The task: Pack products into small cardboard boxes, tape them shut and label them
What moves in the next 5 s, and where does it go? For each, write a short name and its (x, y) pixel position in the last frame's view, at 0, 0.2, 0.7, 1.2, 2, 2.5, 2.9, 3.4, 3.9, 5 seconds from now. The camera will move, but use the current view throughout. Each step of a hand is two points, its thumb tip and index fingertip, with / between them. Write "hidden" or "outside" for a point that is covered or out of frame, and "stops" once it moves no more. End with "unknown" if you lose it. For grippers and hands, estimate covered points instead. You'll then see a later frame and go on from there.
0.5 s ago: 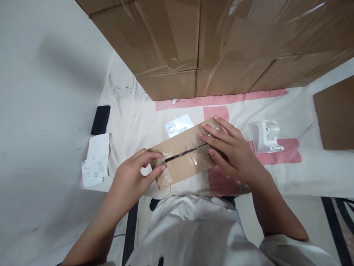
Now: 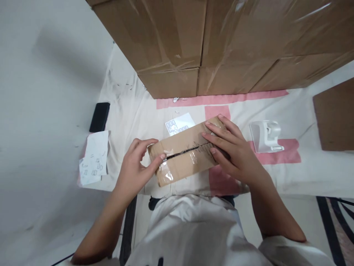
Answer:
small taped cardboard box: (187, 152) (185, 158) (155, 174) (134, 157) (156, 164) (156, 164) (156, 164) (156, 164) (156, 164) (150, 158)
white sheet of labels: (180, 125) (180, 125) (181, 133) (186, 140) (215, 131) (218, 134) (218, 130) (218, 124) (216, 129) (216, 129)
small white label sticker: hidden hidden hidden hidden hidden hidden hidden (233, 138) (211, 151) (186, 158)
strip of clear tape: (165, 167) (159, 172) hidden hidden hidden hidden hidden hidden hidden hidden
left hand: (163, 155)/(159, 142) (160, 161)/(157, 147) (120, 168)/(118, 161) (101, 159)/(99, 157) (218, 134)/(220, 120) (227, 125)/(231, 122) (230, 121)/(224, 125) (231, 133)/(230, 133) (207, 147)/(217, 141) (124, 145)/(126, 135)
right hand: (213, 149)/(200, 135) (208, 162)/(196, 147) (187, 137)/(189, 120) (188, 131)/(184, 117) (232, 124)/(236, 104) (242, 121)/(244, 107) (243, 121)/(245, 107) (237, 119)/(250, 101) (208, 151)/(209, 156) (183, 154)/(188, 165)

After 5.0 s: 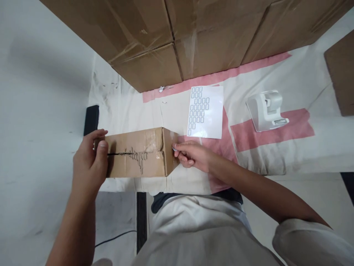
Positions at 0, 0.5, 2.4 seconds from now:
left hand: (104, 142)/(107, 132) (103, 140)/(108, 131) (158, 122)/(155, 121)

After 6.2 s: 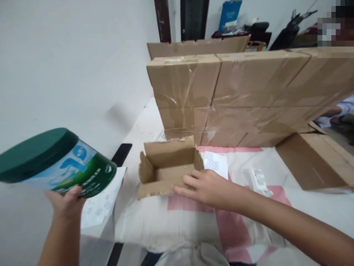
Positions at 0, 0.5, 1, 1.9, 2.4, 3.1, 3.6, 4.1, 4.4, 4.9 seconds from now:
green plastic canister: (109, 159) (187, 177) (195, 176) (191, 172) hidden hidden hidden hidden hidden hidden
small cardboard box with ragged flaps: (169, 167) (178, 186) (180, 179) (178, 174) (178, 176) (183, 173) stops
right hand: (193, 186)/(176, 187) (206, 204)/(192, 204) (207, 201)/(197, 199) (209, 185)/(211, 171) (207, 182)/(201, 169) (274, 184)/(265, 187) (269, 184)/(271, 193) (270, 191)/(270, 202) (269, 191)/(273, 203) (272, 192)/(268, 202)

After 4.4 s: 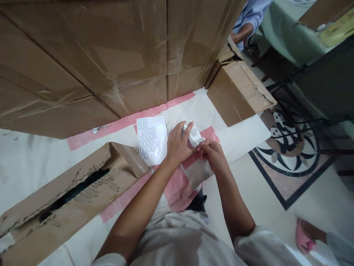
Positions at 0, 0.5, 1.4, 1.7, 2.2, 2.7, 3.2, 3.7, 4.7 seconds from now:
strip of clear tape: (201, 145) (202, 144) (204, 146) (202, 147) (202, 149) (201, 154) (197, 155) (192, 154) (190, 155)
left hand: (201, 144)/(192, 122) (198, 143)/(192, 124) (199, 143)/(193, 124) (199, 143)/(192, 124) (197, 144)/(194, 124) (202, 155)/(201, 150) (198, 160)/(196, 160) (191, 162)/(191, 158) (190, 164)/(189, 160)
right hand: (200, 141)/(205, 148) (202, 140)/(202, 149) (203, 144)/(204, 147) (203, 145)/(203, 147) (205, 146)/(204, 147) (199, 158)/(198, 153) (195, 156)/(193, 155) (191, 156)/(189, 155) (190, 156)/(189, 155)

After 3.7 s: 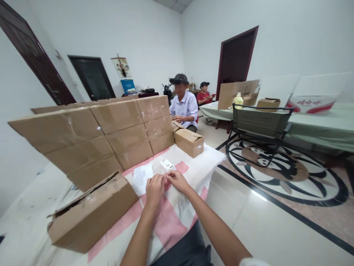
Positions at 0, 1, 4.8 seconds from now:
strip of clear tape: (165, 175) (165, 176) (74, 211)
left hand: (164, 178)/(166, 179) (163, 180)/(165, 180) (70, 225)/(68, 231)

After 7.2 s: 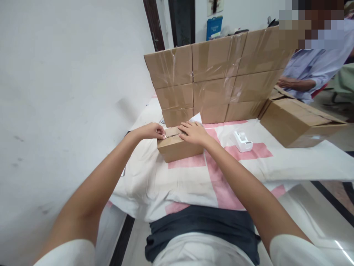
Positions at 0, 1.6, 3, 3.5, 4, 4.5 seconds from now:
white sheet of labels: (196, 120) (227, 137) (247, 150) (245, 153) (240, 156) (232, 178)
small cardboard box with ragged flaps: (180, 144) (194, 150) stops
right hand: (179, 134)/(178, 127) (227, 144)/(226, 139) (256, 151)/(247, 142) (248, 154)/(240, 145) (239, 157)/(232, 153) (235, 163)/(230, 166)

